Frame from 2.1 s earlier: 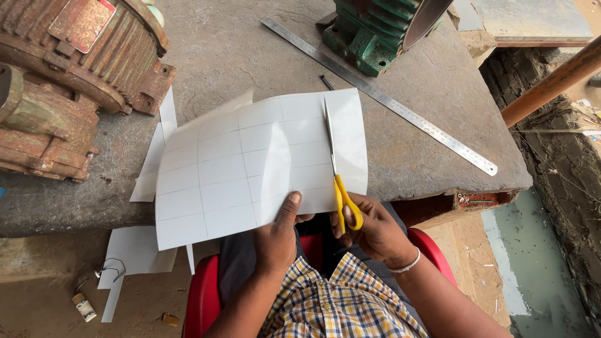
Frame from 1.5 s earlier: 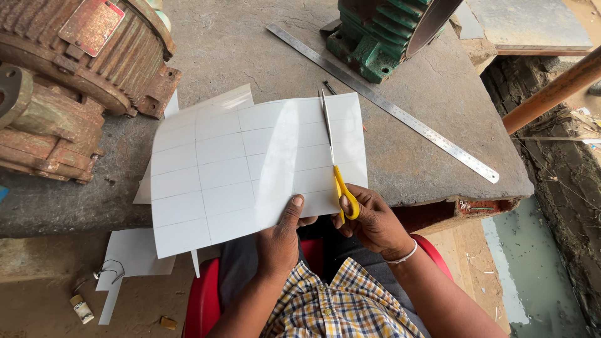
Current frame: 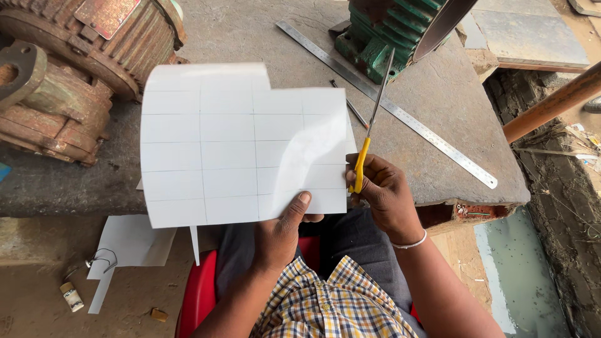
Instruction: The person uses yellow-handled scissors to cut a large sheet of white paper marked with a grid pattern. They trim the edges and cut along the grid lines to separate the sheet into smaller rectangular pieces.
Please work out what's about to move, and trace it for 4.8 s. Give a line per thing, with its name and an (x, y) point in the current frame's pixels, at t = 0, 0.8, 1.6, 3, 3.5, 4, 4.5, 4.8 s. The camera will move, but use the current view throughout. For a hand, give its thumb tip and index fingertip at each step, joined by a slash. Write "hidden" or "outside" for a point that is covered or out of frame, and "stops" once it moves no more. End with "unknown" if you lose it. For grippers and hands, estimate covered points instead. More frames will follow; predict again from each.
yellow-handled scissors: (368, 136) (377, 142) (326, 239) (328, 237) (333, 235) (350, 225) (341, 234) (344, 226)
large white grid-marked sheet: (242, 150) (238, 158) (246, 154) (257, 161) (250, 156) (276, 166) (258, 140) (263, 140)
left hand: (303, 196)/(307, 188) (284, 190)/(281, 182) (294, 191)/(295, 184) (299, 196)/(301, 192) (282, 191)/(272, 188) (222, 179)/(212, 159) (220, 172)/(203, 154) (220, 173)/(210, 153)
right hand: (353, 175)/(348, 161) (361, 193)/(354, 176) (342, 291)/(322, 269) (340, 284)/(323, 272) (343, 280)/(329, 269) (355, 276)/(347, 256) (352, 279)/(335, 268) (359, 273)/(335, 258)

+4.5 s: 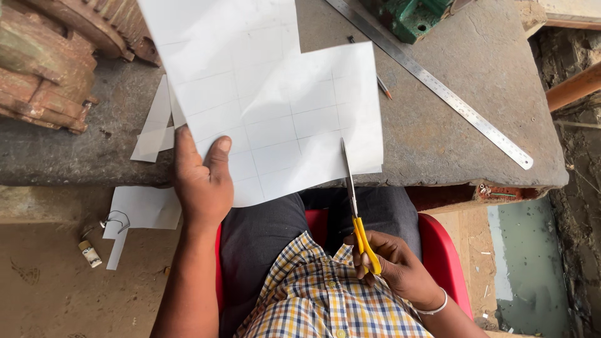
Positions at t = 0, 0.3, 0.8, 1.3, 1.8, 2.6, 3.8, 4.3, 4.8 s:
yellow-handled scissors: (355, 208) (359, 201) (357, 200) (355, 188) (352, 186) (359, 169) (360, 137) (398, 107) (368, 167)
large white grid-marked sheet: (268, 103) (273, 102) (270, 102) (278, 107) (275, 103) (288, 114) (277, 115) (296, 137) (262, 114)
left hand: (225, 139)/(206, 117) (224, 140)/(213, 117) (225, 140)/(215, 116) (228, 139)/(220, 118) (226, 137)/(217, 117) (238, 142)/(232, 122) (237, 138)/(231, 120) (245, 252)/(283, 152) (285, 157)/(284, 141)
right hand: (363, 256)/(346, 241) (371, 252)/(347, 232) (372, 250)/(348, 235) (370, 233)/(345, 222) (361, 231)/(343, 223) (369, 214)/(350, 208) (369, 176)/(360, 182) (371, 160)/(368, 147) (366, 224)/(350, 201)

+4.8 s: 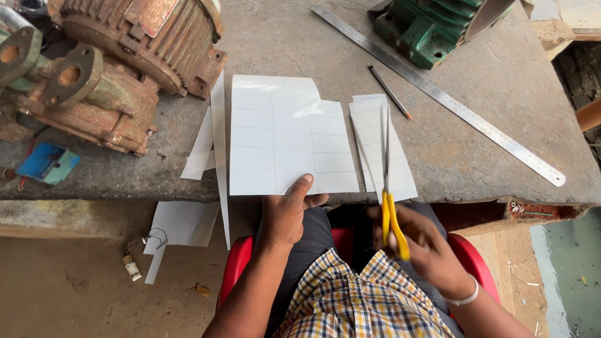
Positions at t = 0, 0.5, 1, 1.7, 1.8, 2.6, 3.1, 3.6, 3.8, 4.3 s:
yellow-handled scissors: (386, 183) (366, 242) (348, 223) (349, 223) (349, 222) (369, 223) (364, 236) (365, 228) (366, 228) (373, 212)
large white grid-marked sheet: (289, 139) (285, 150) (290, 150) (290, 152) (290, 152) (307, 149) (293, 141) (304, 139) (303, 140) (317, 141)
left hand: (309, 176)/(309, 162) (313, 178)/(311, 169) (321, 180)/(320, 173) (321, 182)/(325, 176) (321, 181)/(326, 176) (228, 171)/(259, 147) (285, 168)/(255, 144) (291, 170)/(268, 149) (290, 170)/(269, 150) (303, 175)/(283, 154)
right hand: (387, 236)/(371, 215) (387, 293)/(365, 277) (363, 272)/(343, 255) (363, 268)/(346, 258) (363, 268)/(346, 258) (377, 271)/(362, 257) (379, 279)/(362, 267) (381, 274)/(361, 259) (381, 273)/(362, 261) (388, 260)/(365, 248)

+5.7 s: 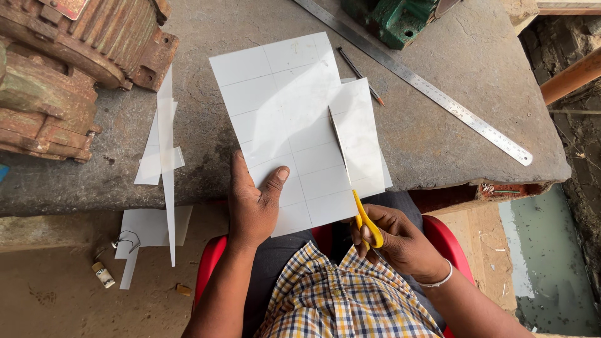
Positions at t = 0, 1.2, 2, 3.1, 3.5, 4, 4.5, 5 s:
yellow-handled scissors: (351, 184) (346, 148) (349, 126) (381, 89) (357, 210) (330, 220) (326, 216) (327, 216)
large white grid-marked sheet: (296, 134) (300, 143) (303, 145) (317, 160) (280, 145) (274, 145) stops
left hand: (286, 169)/(263, 146) (293, 175)/(263, 139) (299, 176)/(269, 140) (310, 192)/(299, 160) (280, 174)/(271, 141) (290, 179)/(259, 132) stops
right hand: (363, 227)/(351, 230) (364, 186)/(347, 194) (365, 164)/(344, 172) (357, 134)/(353, 123) (391, 267)/(356, 244) (353, 277)/(333, 255) (344, 270)/(328, 250) (348, 267)/(331, 251)

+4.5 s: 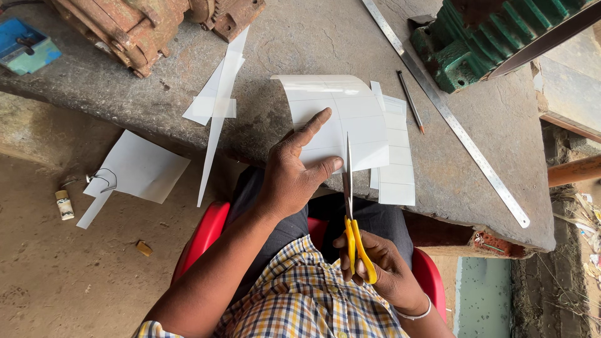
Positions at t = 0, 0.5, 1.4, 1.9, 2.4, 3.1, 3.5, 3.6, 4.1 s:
yellow-handled scissors: (349, 211) (350, 211) (354, 224) (359, 218) (361, 216) (364, 210) (373, 209) (380, 211) (401, 207)
large white grid-marked sheet: (336, 124) (337, 124) (336, 123) (344, 132) (350, 140) (353, 150) (368, 148) (376, 135) (399, 141)
left hand: (341, 164)/(330, 112) (340, 164)/(330, 111) (333, 155)/(325, 106) (342, 165)/(335, 117) (347, 171)/(342, 124) (350, 178)/(347, 130) (358, 144)/(359, 101) (364, 138)/(369, 96) (385, 154)/(394, 111)
right hand: (357, 263)/(337, 244) (361, 261)/(339, 246) (361, 274)/(342, 257) (367, 269)/(346, 250) (367, 261)/(347, 246) (369, 256)/(350, 244) (375, 255)/(358, 242) (383, 253)/(365, 240) (405, 249)/(380, 230)

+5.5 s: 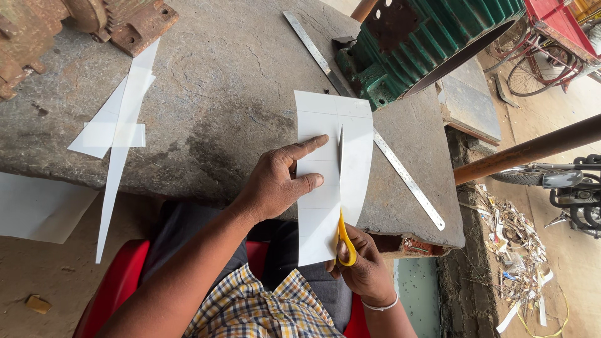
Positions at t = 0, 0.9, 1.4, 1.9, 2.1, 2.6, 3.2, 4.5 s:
yellow-handled scissors: (341, 205) (348, 187) (343, 188) (341, 164) (341, 159) (335, 153) (353, 163) (245, 128)
large white grid-marked sheet: (331, 171) (332, 164) (325, 164) (322, 161) (322, 174) (318, 177) (326, 169) (370, 171)
white grid-marked paper strip: hidden hidden hidden (344, 146) (343, 143) (338, 155) (338, 155) (364, 167)
left hand: (321, 180)/(325, 137) (329, 132)/(333, 94) (326, 132)/(326, 96) (326, 134)/(327, 97) (325, 133)/(325, 96) (322, 137)/(324, 103) (312, 100)/(304, 68) (295, 199)/(295, 176)
right hand: (341, 243)/(321, 228) (348, 214)/(324, 207) (344, 212)/(321, 207) (347, 203)/(320, 196) (352, 199)/(320, 186) (336, 190)/(325, 196) (345, 205)/(353, 203) (388, 212)/(390, 199)

